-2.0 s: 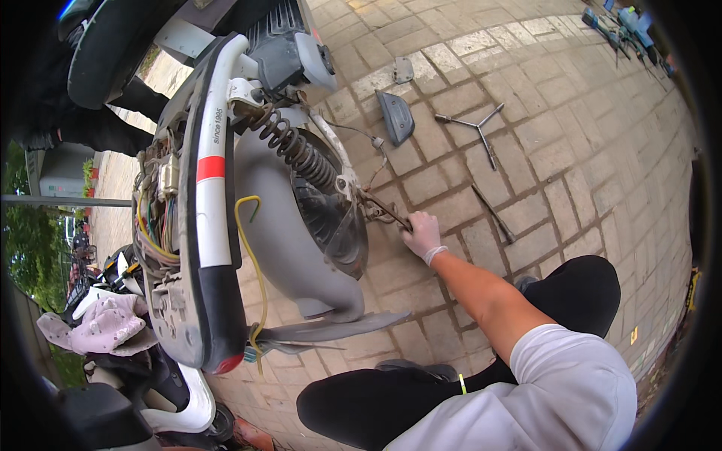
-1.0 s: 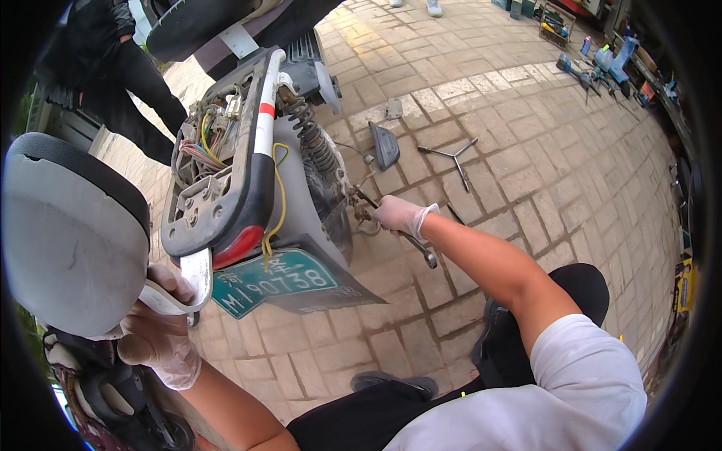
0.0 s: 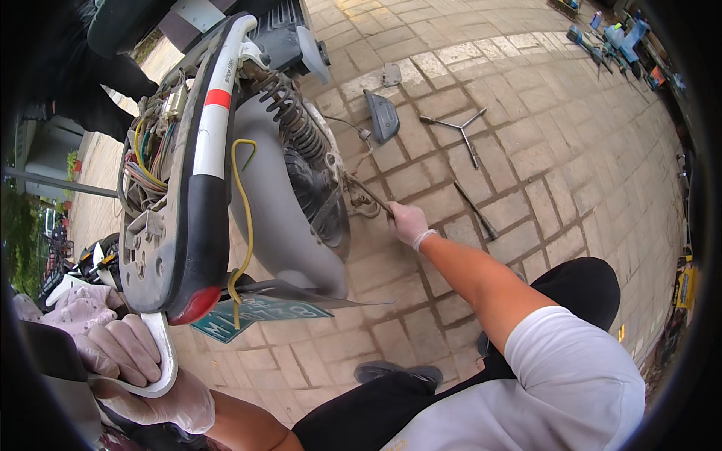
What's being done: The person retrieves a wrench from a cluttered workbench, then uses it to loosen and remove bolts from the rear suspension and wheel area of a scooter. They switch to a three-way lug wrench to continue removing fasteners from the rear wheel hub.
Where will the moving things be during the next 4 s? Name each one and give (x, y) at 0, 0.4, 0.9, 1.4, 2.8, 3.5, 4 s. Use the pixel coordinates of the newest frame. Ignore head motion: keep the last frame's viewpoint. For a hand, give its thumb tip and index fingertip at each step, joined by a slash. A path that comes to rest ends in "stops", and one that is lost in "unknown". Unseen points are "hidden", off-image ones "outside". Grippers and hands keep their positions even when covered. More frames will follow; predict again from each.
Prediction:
large combination wrench: (386, 209) (387, 207) (400, 211) (387, 217) (400, 221) (395, 216) (385, 186)
left hand: (105, 403)/(102, 362) (93, 383)/(119, 370) (95, 375)/(113, 357) (91, 370)/(114, 362) (92, 396)/(71, 341) (89, 400)/(70, 345) (82, 399)/(64, 354)
right hand: (388, 215)/(391, 211) (387, 213)/(394, 212) (391, 211)/(397, 216) (384, 221)/(390, 219) (400, 225)/(400, 218) (384, 218)/(393, 230) (385, 191)/(386, 185)

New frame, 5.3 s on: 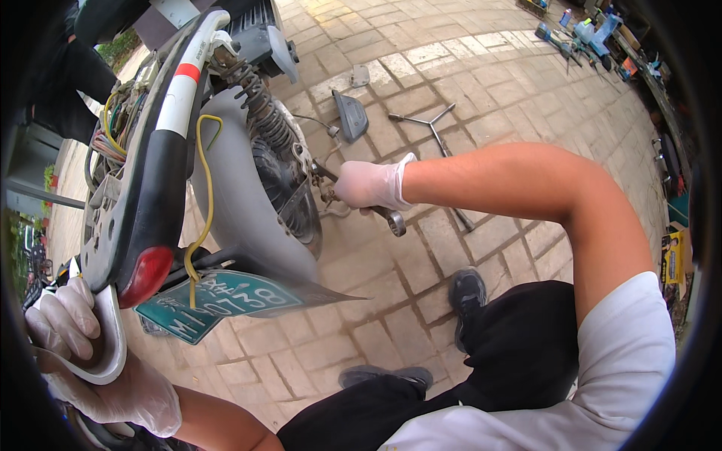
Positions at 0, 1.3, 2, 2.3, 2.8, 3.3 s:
large combination wrench: (357, 195) (381, 179) (357, 199) (365, 193) (379, 175) (361, 204)
right hand: (345, 200)/(355, 208) (359, 177)/(370, 185) (354, 202)/(353, 192) (370, 202)/(365, 190) (350, 178)/(357, 186) (359, 203)/(351, 189)

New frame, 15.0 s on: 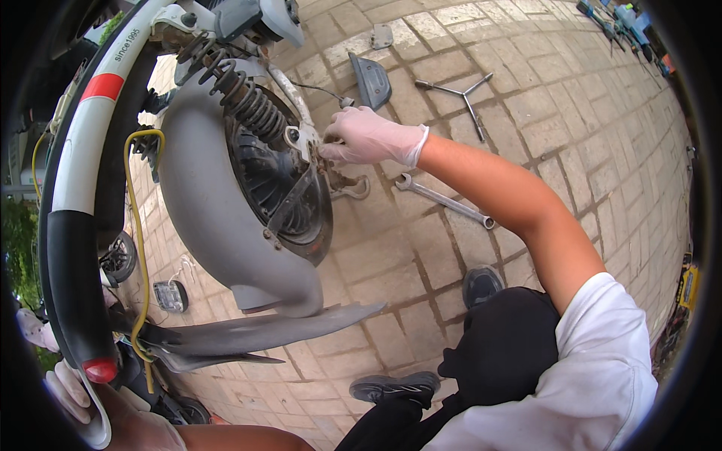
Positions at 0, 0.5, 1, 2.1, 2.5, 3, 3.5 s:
large combination wrench: (446, 201) (446, 201) (446, 201) (407, 293) (407, 300) (403, 305) (388, 323)
three-way Y socket wrench: (464, 95) (464, 95) (464, 95) (464, 95) (464, 95) (464, 95) (521, 122)
straight metal socket bar: hidden hidden (496, 171) (491, 166) (486, 127) (445, 136) (445, 136)
small axle nut: (326, 145) (325, 142) (413, 151) hidden hidden hidden hidden
right hand: (329, 155)/(329, 140) (327, 160)/(329, 141) (408, 167)/(415, 155) (487, 170)/(493, 164) (478, 123)/(484, 122) (471, 112)/(474, 112) (505, 134)/(512, 126)

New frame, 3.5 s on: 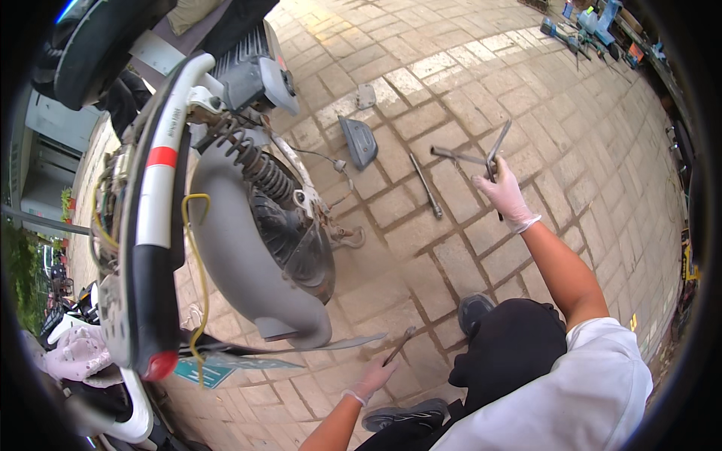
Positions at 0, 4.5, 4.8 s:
large combination wrench: (391, 354) (199, 268) (199, 268)
dark plastic swingarm cover: hidden (152, 240) (172, 225)
left hand: (395, 361)/(389, 366) (163, 256)/(160, 254) (179, 242)/(178, 238)

